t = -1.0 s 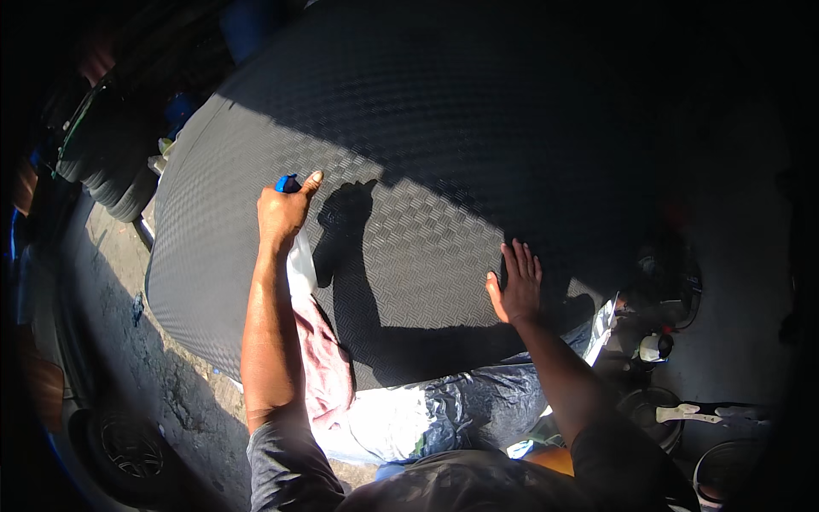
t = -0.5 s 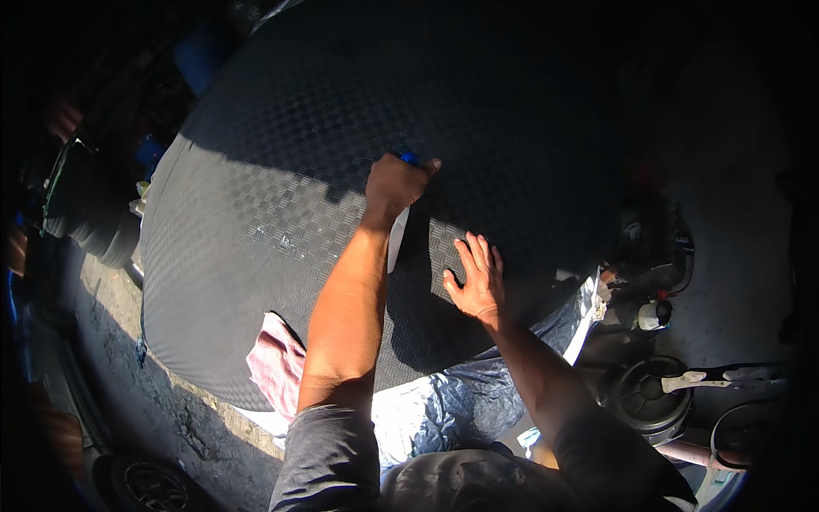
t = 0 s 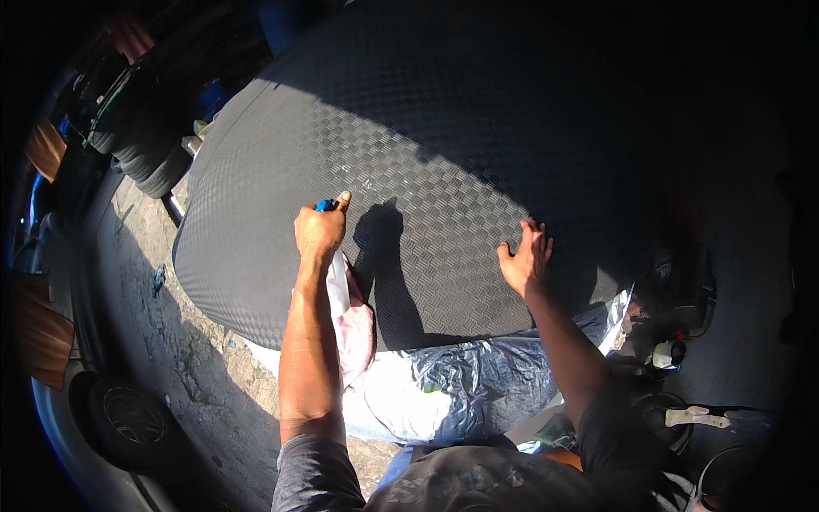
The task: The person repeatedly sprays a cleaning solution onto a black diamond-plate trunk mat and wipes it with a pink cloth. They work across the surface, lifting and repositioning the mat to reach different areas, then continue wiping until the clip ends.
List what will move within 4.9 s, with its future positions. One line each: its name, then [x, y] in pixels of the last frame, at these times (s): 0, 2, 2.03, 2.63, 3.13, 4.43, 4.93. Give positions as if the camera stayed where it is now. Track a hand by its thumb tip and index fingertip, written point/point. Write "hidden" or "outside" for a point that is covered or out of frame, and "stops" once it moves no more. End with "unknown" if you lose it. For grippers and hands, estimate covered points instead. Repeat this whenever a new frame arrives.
white spray bottle with blue trigger: [337, 271] [301, 288] [300, 287] [305, 287] [300, 287] [301, 285] [301, 280]
pink cloth: [354, 333] [346, 111] [361, 106] [547, 158] [369, 187] [389, 214] [541, 323]
left hand: [353, 193]/[336, 222] [364, 283]/[343, 275] [364, 281]/[343, 274] [365, 277]/[342, 267] [359, 278]/[336, 266] stops
right hand: [494, 245]/[514, 220] [352, 119]/[353, 102] [363, 116]/[367, 98] [519, 159]/[537, 150] [359, 237]/[349, 201] [373, 254]/[378, 217] [499, 334]/[528, 304]

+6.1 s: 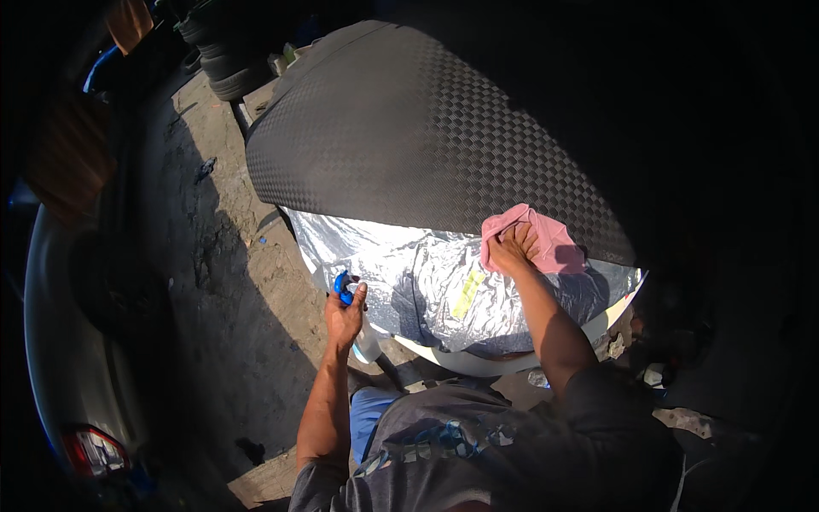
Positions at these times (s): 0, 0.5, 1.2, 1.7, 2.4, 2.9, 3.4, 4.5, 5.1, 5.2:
white spray bottle with blue trigger: [362, 330] [351, 246] [303, 243] [326, 204] [386, 156] [414, 93] [370, 87] [286, 230] [321, 210] [327, 195]
pink cloth: [531, 241] [511, 242] [506, 227] [469, 181] [469, 181] [469, 181] [469, 181] [469, 181] [484, 199] [493, 205]
left hand: [364, 286]/[358, 280] [379, 202]/[361, 219] [319, 203]/[311, 213] [350, 169]/[333, 166] [201, 138]/[226, 108] [239, 319]/[238, 323] [240, 278]/[242, 280] [302, 191]/[300, 199] [362, 170]/[346, 188] [362, 151]/[347, 170]
right hand: [484, 234]/[516, 222] [472, 238]/[513, 232] [490, 210]/[523, 209] [313, 203]/[328, 176] [387, 103]/[395, 119] [414, 47]/[419, 67] [358, 50]/[368, 65] [317, 199]/[342, 186] [477, 202]/[497, 192] [486, 203]/[500, 199]

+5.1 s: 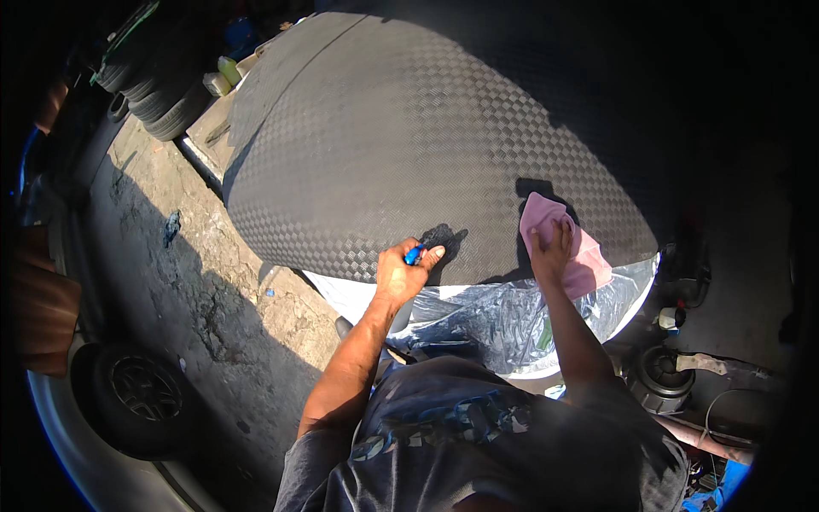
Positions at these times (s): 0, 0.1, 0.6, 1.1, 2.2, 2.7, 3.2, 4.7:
white spray bottle with blue trigger: [404, 302] [402, 281] [348, 188] [352, 100] [389, 257] [369, 261] [360, 274] [337, 119]
pink cloth: [563, 247] [563, 245] [548, 222] stops
left hand: [441, 245]/[420, 265] [430, 218]/[411, 241] [359, 117]/[350, 145] [368, 40]/[358, 60] [389, 202]/[383, 219] [395, 289]/[372, 256] [387, 302]/[379, 285] [343, 63]/[330, 83]
right hand: [536, 233]/[553, 220] [538, 228]/[549, 221] [515, 199]/[528, 185] [519, 212]/[533, 197] [383, 282]/[391, 222] [349, 241]/[371, 213] [331, 246]/[351, 250] [526, 219]/[551, 208]

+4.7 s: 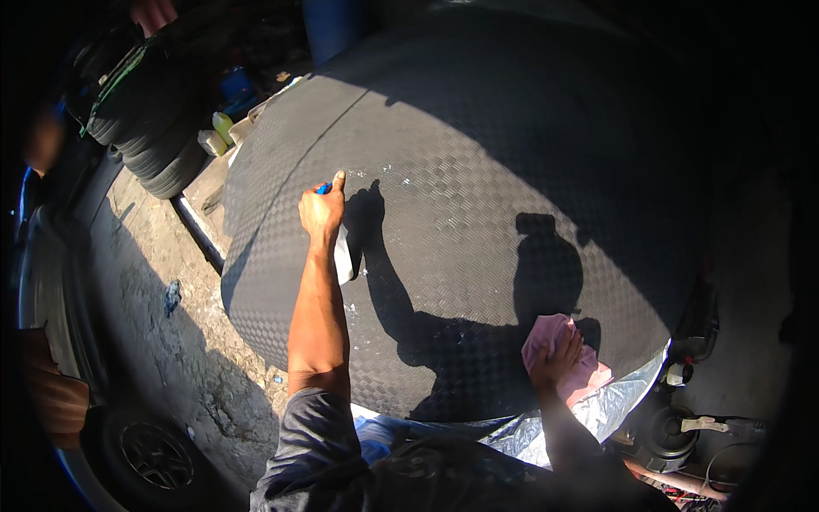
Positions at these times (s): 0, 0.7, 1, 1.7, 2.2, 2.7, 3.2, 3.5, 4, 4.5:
white spray bottle with blue trigger: [340, 246] [396, 211] [415, 270] [367, 442] [336, 389] [322, 281] [317, 403] [315, 431] [335, 456] [359, 435]
pink cloth: [563, 358] [564, 359] [565, 360] [562, 356] [501, 355] [456, 267] [358, 266] [343, 321] [382, 387] [422, 382]
left hand: [343, 174]/[330, 197] [437, 147]/[415, 167] [475, 219]/[448, 228] [386, 392]/[372, 408] [336, 327]/[333, 347] [342, 210]/[333, 240] [315, 360]/[320, 370] [301, 387]/[309, 396] [306, 416]/[320, 418] [331, 392]/[343, 400]
right hand: [544, 340]/[570, 325] [543, 343]/[568, 328] [540, 341]/[567, 326] [517, 346]/[549, 320] [470, 356]/[482, 320] [430, 246]/[434, 213] [362, 297]/[353, 255] [335, 346]/[326, 314] [386, 417]/[377, 399] [410, 413]/[402, 372]

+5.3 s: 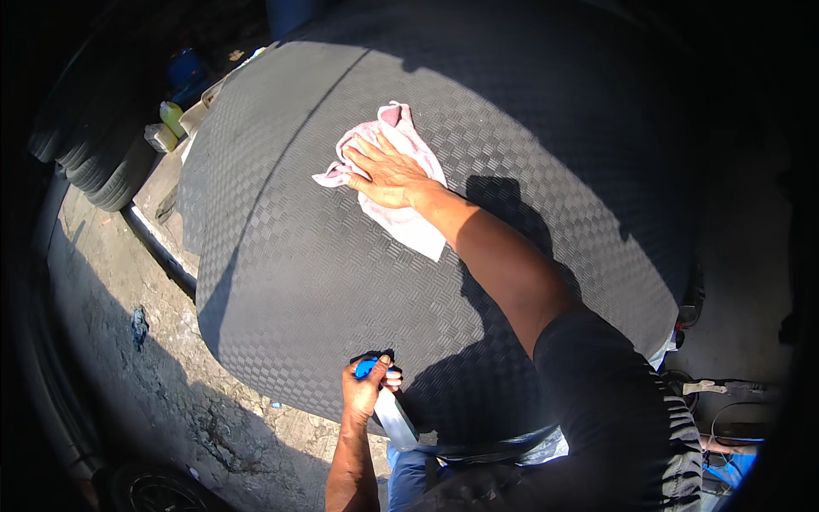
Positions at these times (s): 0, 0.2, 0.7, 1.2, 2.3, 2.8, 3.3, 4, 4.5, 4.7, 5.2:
white spray bottle with blue trigger: [389, 411] [390, 416] [391, 408] [392, 478] [469, 299] [439, 330] [433, 331] [410, 369] [382, 481] [382, 474] [292, 394]
pink cloth: [390, 177] [556, 139] [384, 243] [484, 422] [534, 284] [456, 157] [447, 181] [556, 304] [540, 386] [530, 389] [480, 343]
left hand: [387, 357]/[389, 366] [392, 359]/[392, 368] [386, 354]/[389, 362] [330, 446]/[350, 444] [505, 227]/[481, 248] [435, 272]/[436, 275] [429, 270]/[430, 270] [422, 312]/[417, 300] [358, 444]/[362, 451] [368, 433]/[367, 445] [278, 338]/[278, 359]
right hand: [360, 177]/[360, 146] [530, 149]/[544, 125] [366, 268]/[345, 235] [478, 451]/[471, 426] [490, 266]/[518, 222] [425, 142]/[428, 115] [417, 199]/[422, 156] [535, 321]/[551, 287] [512, 402]/[541, 367] [489, 402]/[511, 364] [422, 350]/[478, 291]

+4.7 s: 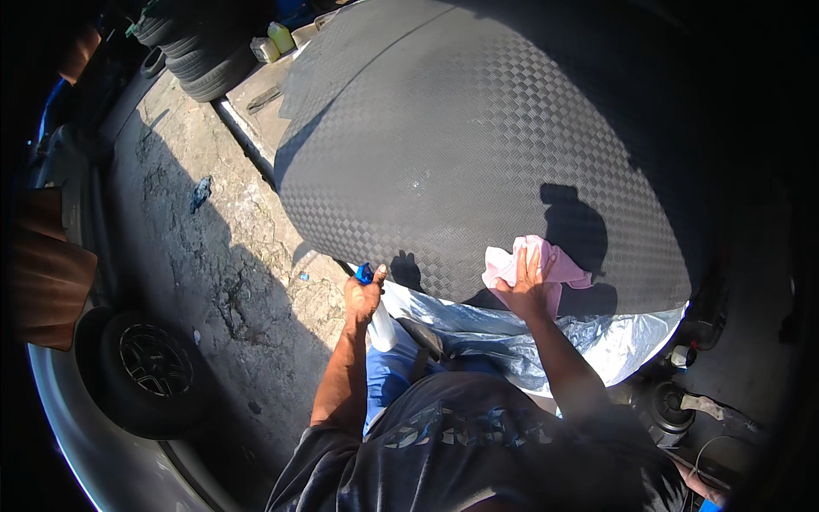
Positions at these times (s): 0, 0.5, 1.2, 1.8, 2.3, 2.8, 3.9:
white spray bottle with blue trigger: [377, 317] [335, 203] [348, 146] [362, 178] [372, 130] [331, 119] [300, 304]
pink cloth: [534, 273] [495, 211] [498, 216] [454, 220] stops
black diamond-plate trunk mat: [486, 154] [486, 154] [486, 154] [486, 154] [425, 105] [374, 102] [379, 151]
left hand: [382, 266]/[376, 283] [344, 153]/[336, 174] [354, 92]/[346, 115] [366, 124]/[355, 136] [309, 204]/[302, 204] [283, 228]/[290, 231] [213, 258]/[256, 252]
right hand: [495, 283]/[521, 246] [449, 212]/[505, 178] [451, 221]/[508, 187] [368, 171]/[380, 125] [343, 90]/[360, 104] [299, 92]/[321, 104] [252, 260]/[282, 272]

